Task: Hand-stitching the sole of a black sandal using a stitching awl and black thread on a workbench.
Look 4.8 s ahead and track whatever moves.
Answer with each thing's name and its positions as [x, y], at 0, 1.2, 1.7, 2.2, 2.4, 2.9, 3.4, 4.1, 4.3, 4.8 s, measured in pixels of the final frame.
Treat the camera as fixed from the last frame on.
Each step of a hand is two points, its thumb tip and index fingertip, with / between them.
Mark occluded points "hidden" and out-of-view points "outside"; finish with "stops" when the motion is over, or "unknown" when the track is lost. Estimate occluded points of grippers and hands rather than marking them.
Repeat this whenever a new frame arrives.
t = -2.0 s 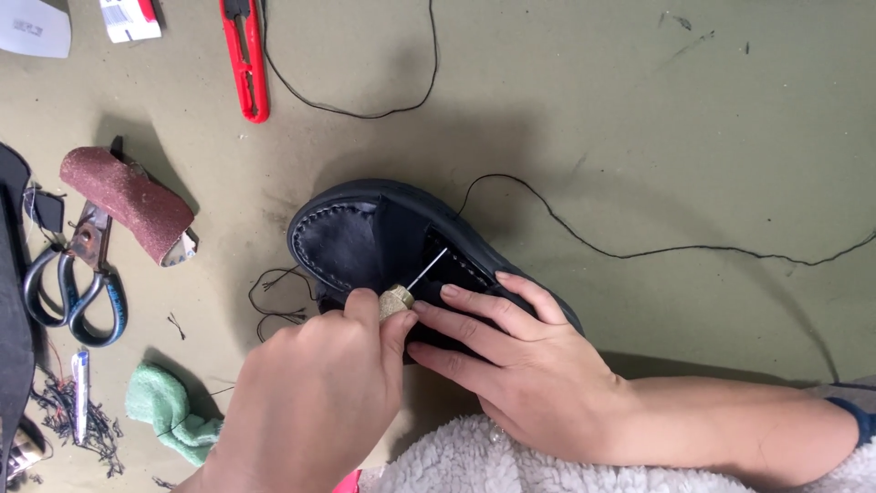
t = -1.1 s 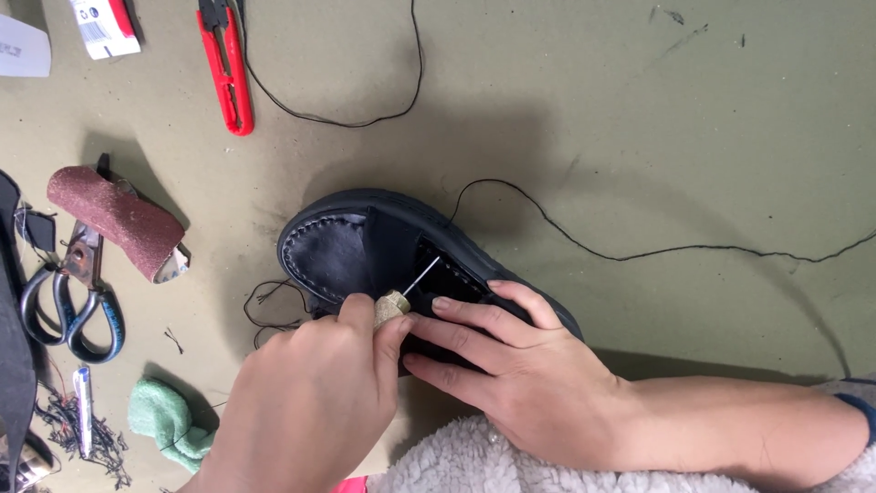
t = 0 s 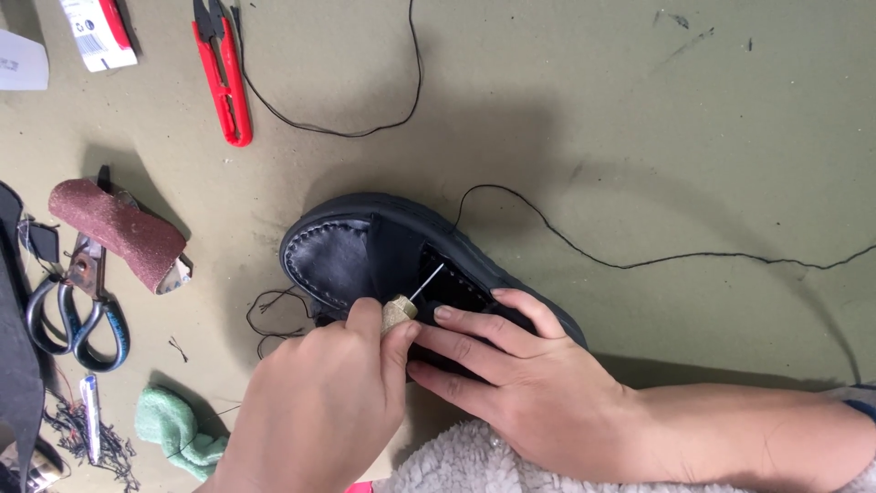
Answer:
black sandal: [413, 278] [417, 329] [425, 321] [420, 331] [418, 333] [412, 341] [412, 340] [411, 341] [409, 348] [414, 349]
wooden-handled stitching awl: [400, 311] [375, 366] [395, 346] [388, 360] [378, 364] [382, 366] [386, 362] [381, 368] [377, 374] [380, 376]
left hand: [404, 328]/[367, 351] [379, 386]/[366, 356] [389, 380]/[372, 331] [384, 409]/[362, 347] [361, 396]/[375, 381] [374, 411]/[362, 351] [379, 405]/[367, 341] [351, 402]/[377, 335] [370, 420]/[363, 335] [369, 420]/[361, 352]
right hand: [472, 376]/[412, 372] outside [486, 455]/[437, 429] [479, 421]/[433, 421] [481, 424]/[432, 421] [486, 423]/[430, 429] [484, 424]/[431, 438] [483, 420]/[431, 432] [481, 420]/[432, 436] [485, 418]/[434, 425]

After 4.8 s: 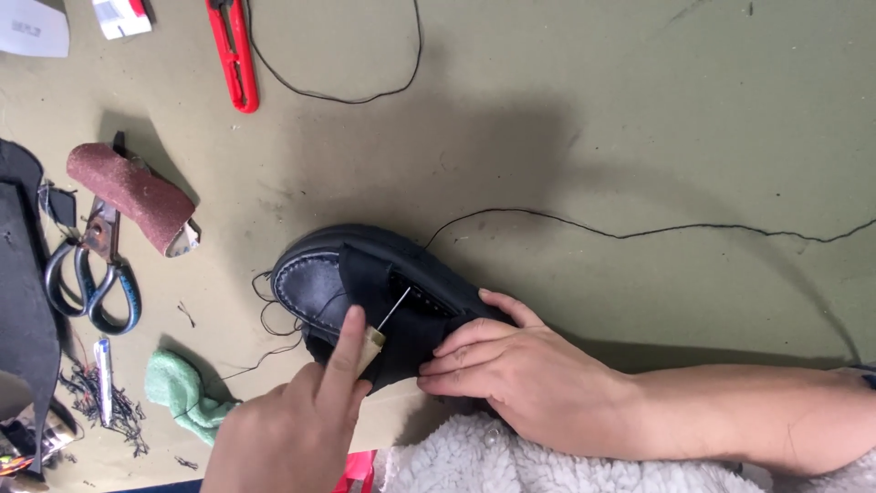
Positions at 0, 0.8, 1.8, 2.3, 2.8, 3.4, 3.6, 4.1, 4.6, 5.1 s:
black sandal: [404, 315] [407, 307] [423, 298] [426, 294] [396, 295] [408, 279] [407, 275] [401, 280] stops
wooden-handled stitching awl: [371, 341] [390, 326] [384, 291] [383, 299] [359, 303] [374, 280] [374, 275] [371, 282] [367, 286] [367, 293]
black stitching thread: [617, 237] [617, 237] [558, 205] [649, 210] [649, 210] [649, 210] [649, 210] [649, 210] [649, 210] [483, 135]
left hand: [360, 383]/[353, 316] [384, 367]/[379, 296] [367, 335]/[371, 264] [368, 334]/[363, 273] [349, 337]/[343, 282] [365, 320]/[357, 267] [366, 317]/[357, 265] [364, 322]/[355, 268] [357, 319]/[342, 267] [362, 328]/[350, 271]
right hand: [470, 382]/[420, 388] [488, 379]/[428, 398] [550, 287]/[518, 272] unknown

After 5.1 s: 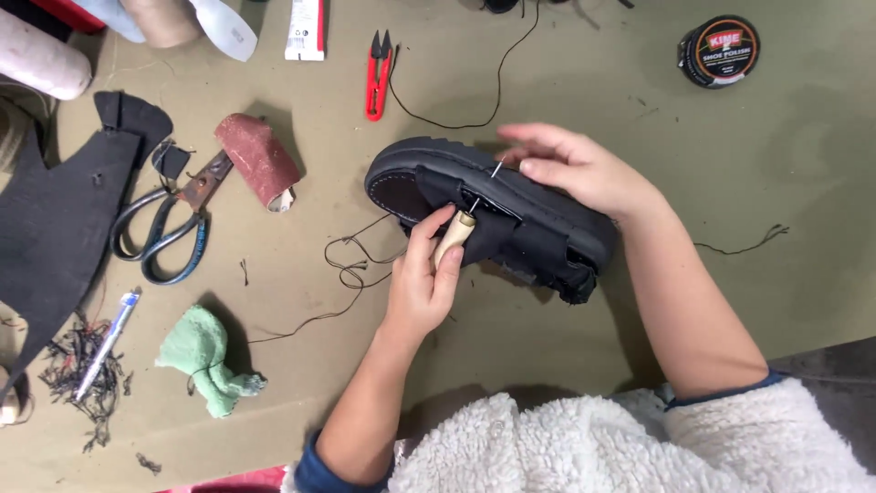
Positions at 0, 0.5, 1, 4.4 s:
black stitching thread: [527, 164] [548, 179] [558, 75] [626, 163]
right hand: [525, 167]/[500, 132] [553, 183]/[548, 178] [574, 55]/[571, 69] [618, 105]/[584, 78]

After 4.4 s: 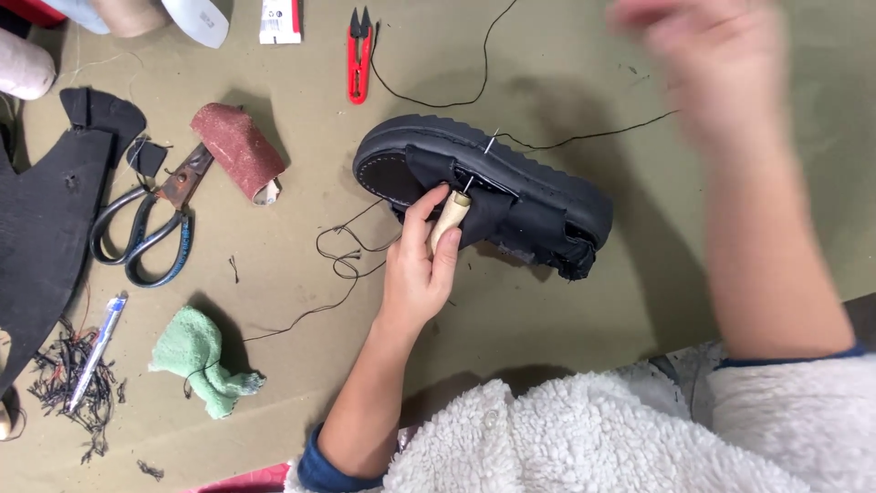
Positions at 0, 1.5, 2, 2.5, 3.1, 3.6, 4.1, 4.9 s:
black sandal: [486, 194] [482, 193] [482, 192] [480, 192] [480, 194] [481, 194] [479, 193] [464, 189]
black stitching thread: [623, 130] [517, 44] [504, 50] [497, 119] [496, 142] [504, 139] [510, 139] [502, 138]
right hand: [615, 65]/[578, 39] [523, 49]/[528, 52] [508, 55]/[519, 71] [495, 111]/[503, 113] [503, 150]/[503, 149] [508, 150]/[516, 145] [508, 148]/[521, 143] [525, 154]/[497, 144]

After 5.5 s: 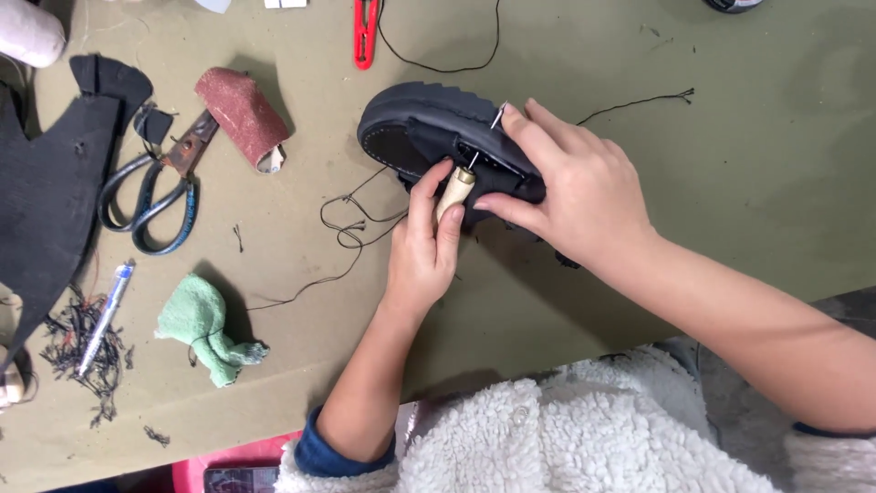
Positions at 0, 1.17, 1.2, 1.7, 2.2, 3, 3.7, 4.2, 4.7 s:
black sandal: [468, 157] [474, 158] [474, 157] [473, 157] [470, 159] [470, 159] [467, 160] [472, 139] [466, 147]
wooden-handled stitching awl: [461, 183] [461, 195] [461, 195] [456, 205] [451, 212] [446, 214] [442, 216] [430, 220] [422, 219]
black stitching thread: [589, 118] [612, 113] [612, 113] [611, 109] [612, 107] [618, 110] [615, 110] [645, 107] [632, 120]
left hand: [454, 208]/[446, 166] [455, 226]/[446, 179] [455, 226]/[446, 180] [451, 234]/[444, 189] [444, 241]/[441, 198] [448, 250]/[430, 202] [430, 241]/[438, 206] [422, 246]/[426, 207] [416, 244]/[417, 206]
right hand: [482, 200]/[508, 114] [489, 177]/[517, 106] [489, 177]/[517, 105] [490, 177]/[517, 107] [487, 179]/[514, 112] [484, 178]/[511, 110] [482, 174]/[506, 105] [491, 154]/[515, 90] [489, 163]/[516, 100]

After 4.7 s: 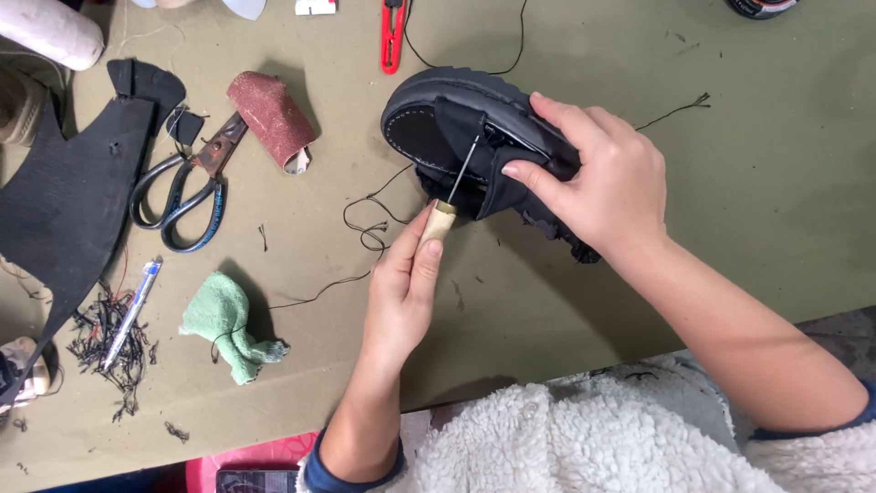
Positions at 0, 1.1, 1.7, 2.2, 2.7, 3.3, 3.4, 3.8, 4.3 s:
black sandal: [486, 148] [487, 158] [484, 157] [485, 159] [484, 165] stops
wooden-handled stitching awl: [441, 218] [414, 210] [416, 212] [411, 219] [416, 215] [416, 215] [416, 215] [420, 218] [420, 221]
black stitching thread: [654, 120] [649, 127] [648, 129] [649, 131] stops
left hand: [435, 243]/[436, 205] [405, 226]/[405, 198] [408, 229]/[410, 202] [403, 236]/[406, 209] [409, 232]/[413, 205] [407, 231]/[410, 206] [409, 232]/[412, 206] [413, 234]/[418, 208] [413, 235]/[418, 211]
right hand: [509, 163]/[537, 102] [503, 180]/[534, 119] [500, 185]/[531, 122] [502, 187]/[530, 126] [498, 194]/[527, 134] stops

